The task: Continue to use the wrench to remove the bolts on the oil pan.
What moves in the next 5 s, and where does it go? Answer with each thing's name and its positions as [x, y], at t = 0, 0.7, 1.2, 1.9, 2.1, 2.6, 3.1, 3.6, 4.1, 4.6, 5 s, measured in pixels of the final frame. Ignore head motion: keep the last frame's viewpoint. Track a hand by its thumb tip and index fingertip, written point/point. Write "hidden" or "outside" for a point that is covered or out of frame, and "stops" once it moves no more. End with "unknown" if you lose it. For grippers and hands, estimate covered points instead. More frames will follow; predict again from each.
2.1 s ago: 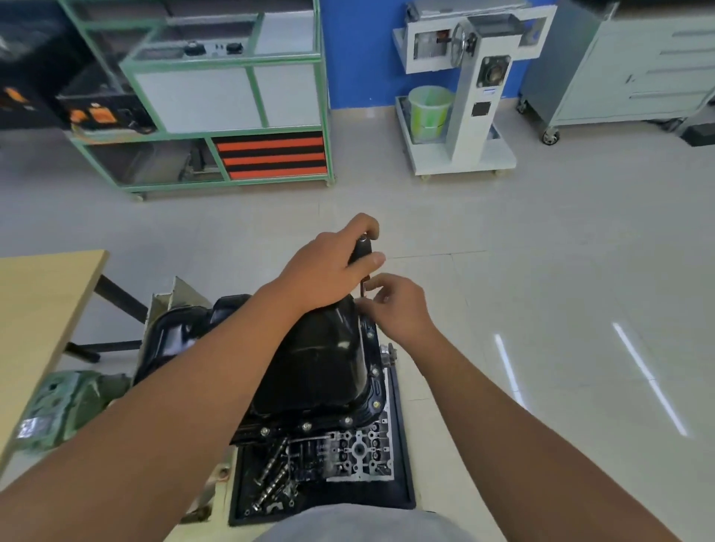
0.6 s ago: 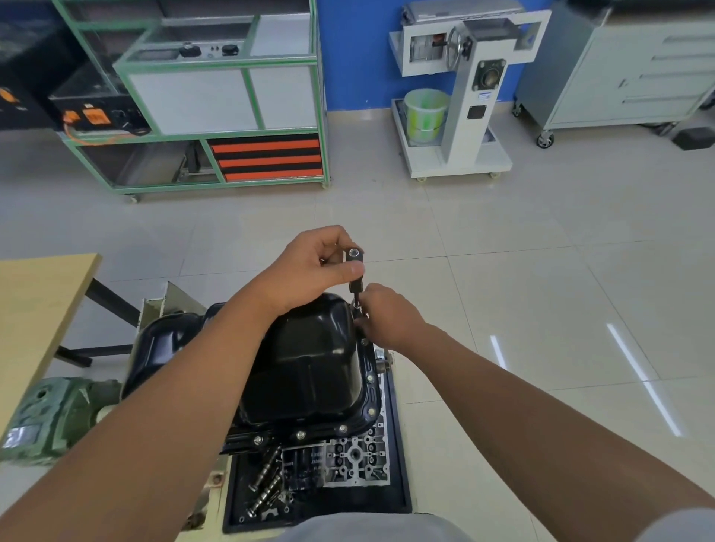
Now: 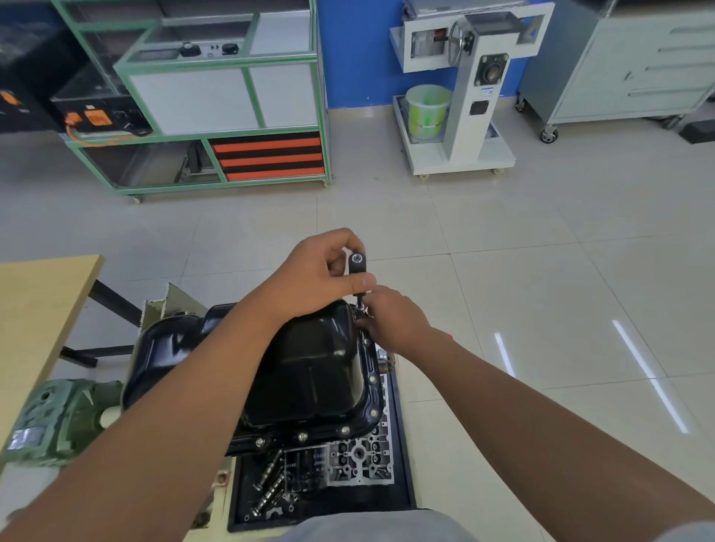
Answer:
black-handled socket driver: [359, 279] [357, 286] [357, 285] [357, 282] [357, 276] [357, 264] [360, 281] [367, 302] [368, 297] [368, 292] [445, 293]
red-handled ratchet wrench: hidden [446, 332] hidden hidden hidden hidden hidden [463, 288] [463, 300] [480, 307] [485, 353]
left hand: [373, 277]/[366, 263] [360, 261]/[374, 260] [354, 259]/[371, 257] [367, 263]/[358, 255] [376, 271]/[371, 259] [373, 269]/[352, 265] [368, 257]/[359, 274] [355, 316]/[348, 312] [343, 300]/[343, 308] [356, 312]/[349, 312] [359, 323]/[354, 317]
right hand: [357, 320]/[364, 312] [356, 317]/[363, 310] [357, 317]/[363, 315] [364, 312]/[362, 314] [351, 304]/[355, 303] [344, 286]/[351, 270] [339, 280]/[363, 259] [359, 264]/[376, 266] [372, 281]/[369, 270] [378, 286]/[363, 275] [457, 289]/[454, 278]

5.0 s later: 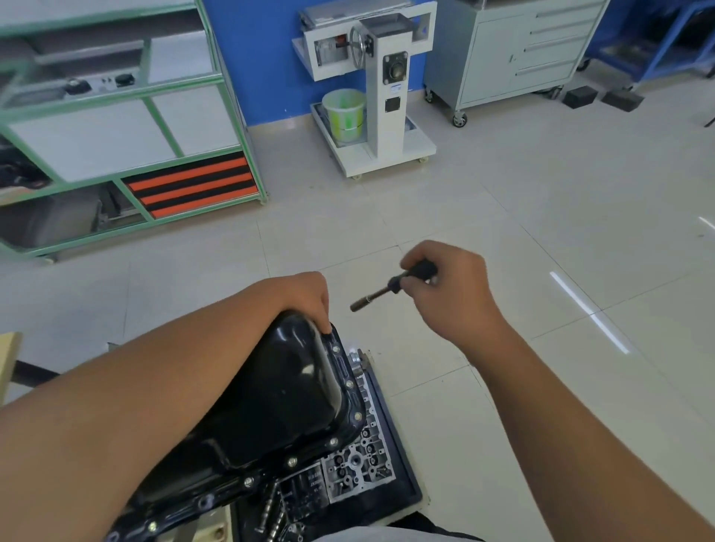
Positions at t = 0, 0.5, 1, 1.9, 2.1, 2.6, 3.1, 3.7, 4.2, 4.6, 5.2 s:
black-handled socket driver: [397, 284] [423, 311] [424, 325] [409, 331] [409, 331] [406, 326] [411, 324] [373, 315] [327, 311] hidden hidden
red-handled ratchet wrench: [444, 331] [461, 381] [461, 396] [442, 399] [443, 398] [439, 393] [446, 391] [422, 386] [420, 279] [397, 269] [401, 274]
left hand: [323, 333]/[318, 329] [315, 327]/[312, 313] [318, 323]/[315, 311] [314, 318]/[314, 314] [323, 316]/[322, 306] [322, 327]/[312, 318] [316, 320]/[314, 312] [312, 322]/[308, 310] [315, 318]/[310, 324] [306, 308]/[303, 314] [298, 309]/[299, 316]
right hand: [406, 278]/[401, 268] [435, 307]/[439, 296] [435, 322]/[439, 311] [421, 329]/[426, 317] [421, 328]/[427, 315] [417, 323]/[422, 313] [423, 322]/[427, 304] [385, 313]/[384, 303] [321, 290]/[315, 271] [310, 292]/[304, 286] [307, 295]/[308, 285]

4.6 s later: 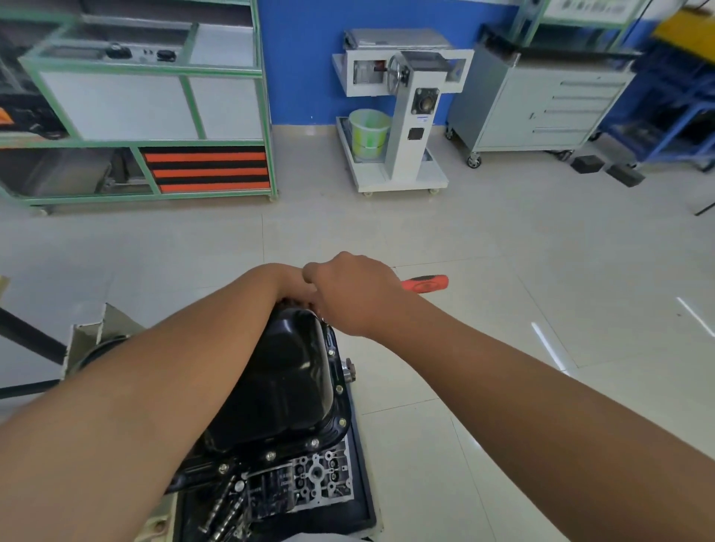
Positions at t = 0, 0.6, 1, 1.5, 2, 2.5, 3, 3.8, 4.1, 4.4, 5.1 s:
black-handled socket driver: hidden hidden hidden [334, 316] [329, 302] [346, 280] [321, 282] [322, 291] [322, 294] [281, 272] [275, 277]
red-handled ratchet wrench: [411, 286] [414, 292] [415, 293] [419, 293] [412, 289] [395, 332] [380, 370] hidden hidden hidden [387, 317]
left hand: [311, 308]/[307, 312] [303, 306]/[304, 313] [306, 309]/[310, 314] [304, 318]/[310, 326] [310, 315]/[313, 319] [345, 300]/[353, 289] [333, 293]/[332, 287] [334, 275]/[325, 269] [325, 274]/[321, 271] [253, 230]/[253, 245] [259, 235]/[257, 254]
right hand: [325, 291]/[320, 285] [321, 294]/[323, 284] [329, 291]/[334, 289] [337, 283]/[346, 285] [341, 296]/[323, 286] [329, 283]/[336, 251] [322, 318]/[326, 312] [322, 333]/[322, 326] [328, 328]/[323, 320] [316, 330]/[324, 328] [329, 327]/[323, 324]

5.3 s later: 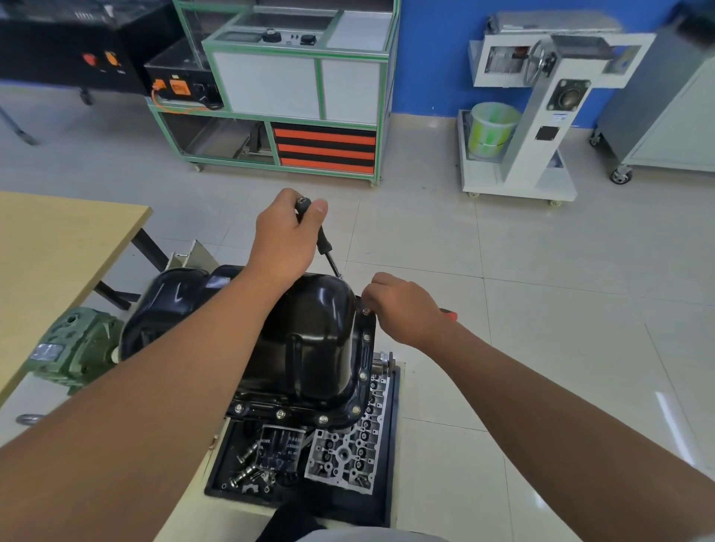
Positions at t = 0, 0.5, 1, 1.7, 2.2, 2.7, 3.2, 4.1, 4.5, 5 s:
black-handled socket driver: [323, 245] [328, 248] [329, 250] [329, 250] [330, 249] [342, 249] [353, 261] [357, 266] [371, 271] [378, 268]
left hand: [318, 200]/[309, 218] [323, 204]/[317, 221] [326, 206]/[320, 222] [327, 204]/[321, 221] [326, 204]/[322, 221] [333, 208]/[334, 221] [348, 228]/[348, 231] [376, 243]/[348, 244] [372, 248]/[374, 244] [331, 247]/[348, 255]
right hand: [379, 303]/[369, 305] [369, 310]/[361, 308] [363, 308]/[366, 306] [368, 307]/[373, 306] [371, 310]/[365, 311] [384, 290]/[377, 283] [379, 315]/[368, 308] [363, 301]/[360, 296] [372, 298]/[360, 300] [370, 298]/[362, 299]

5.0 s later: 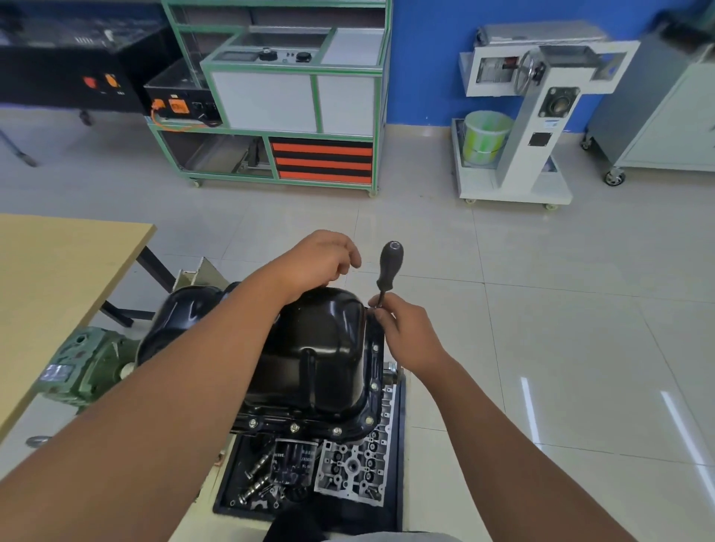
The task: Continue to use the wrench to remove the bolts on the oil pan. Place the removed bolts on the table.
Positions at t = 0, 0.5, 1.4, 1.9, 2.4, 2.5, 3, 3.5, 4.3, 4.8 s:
black-handled socket driver: [385, 279] [394, 167] outside outside outside [19, 209] [468, 240] [416, 309] [417, 304] [388, 300]
red-handled ratchet wrench: hidden [373, 305] outside outside outside outside [425, 375] hidden hidden hidden
left hand: [340, 260]/[357, 268] [308, 207]/[310, 202] outside outside outside/[14, 271] [36, 273]/[57, 240] [400, 296]/[418, 279] [388, 333]/[386, 338] [397, 343]/[427, 316] [393, 307]/[427, 266]
right hand: [378, 309]/[370, 310] [354, 211]/[343, 214] outside outside outside outside [425, 225]/[457, 228] [414, 314]/[421, 315] [393, 317]/[402, 305] [383, 313]/[387, 310]

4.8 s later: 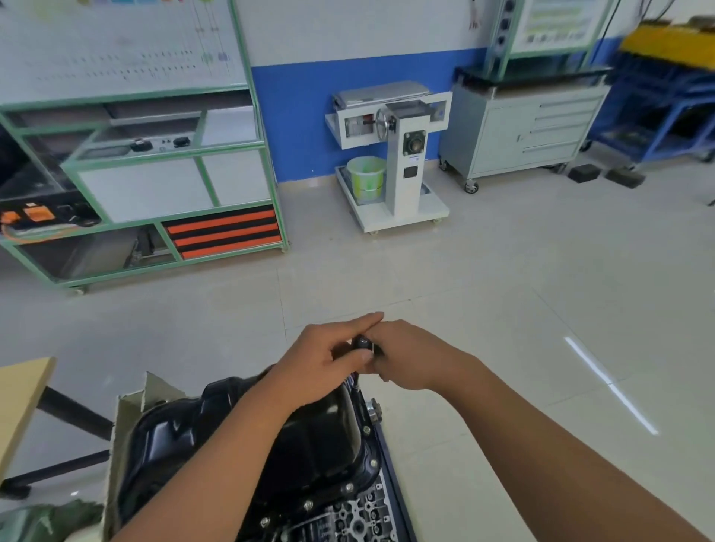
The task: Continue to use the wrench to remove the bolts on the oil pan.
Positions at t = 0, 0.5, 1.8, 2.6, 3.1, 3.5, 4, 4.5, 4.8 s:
black-handled socket driver: [360, 349] [352, 356] [346, 361] [343, 357] [351, 350] [347, 349] [345, 350] [349, 355] [341, 355]
red-handled ratchet wrench: hidden [437, 435] [405, 398] [387, 402] [399, 385] [394, 382] [395, 360] [387, 345] [384, 354]
left hand: [365, 353]/[382, 311] [367, 358]/[364, 332] [371, 374]/[371, 368] [354, 367]/[357, 369] [366, 360]/[369, 353] [368, 361]/[372, 347] [366, 364]/[360, 346] [369, 363]/[363, 354] [370, 365]/[360, 353]
right hand: [358, 360]/[362, 357] [423, 367]/[437, 376] [356, 336]/[372, 340] [353, 337]/[354, 334] [354, 334]/[360, 336] [350, 334]/[362, 339] [385, 381]/[386, 372] [399, 349]/[392, 350] [393, 368]/[386, 357]

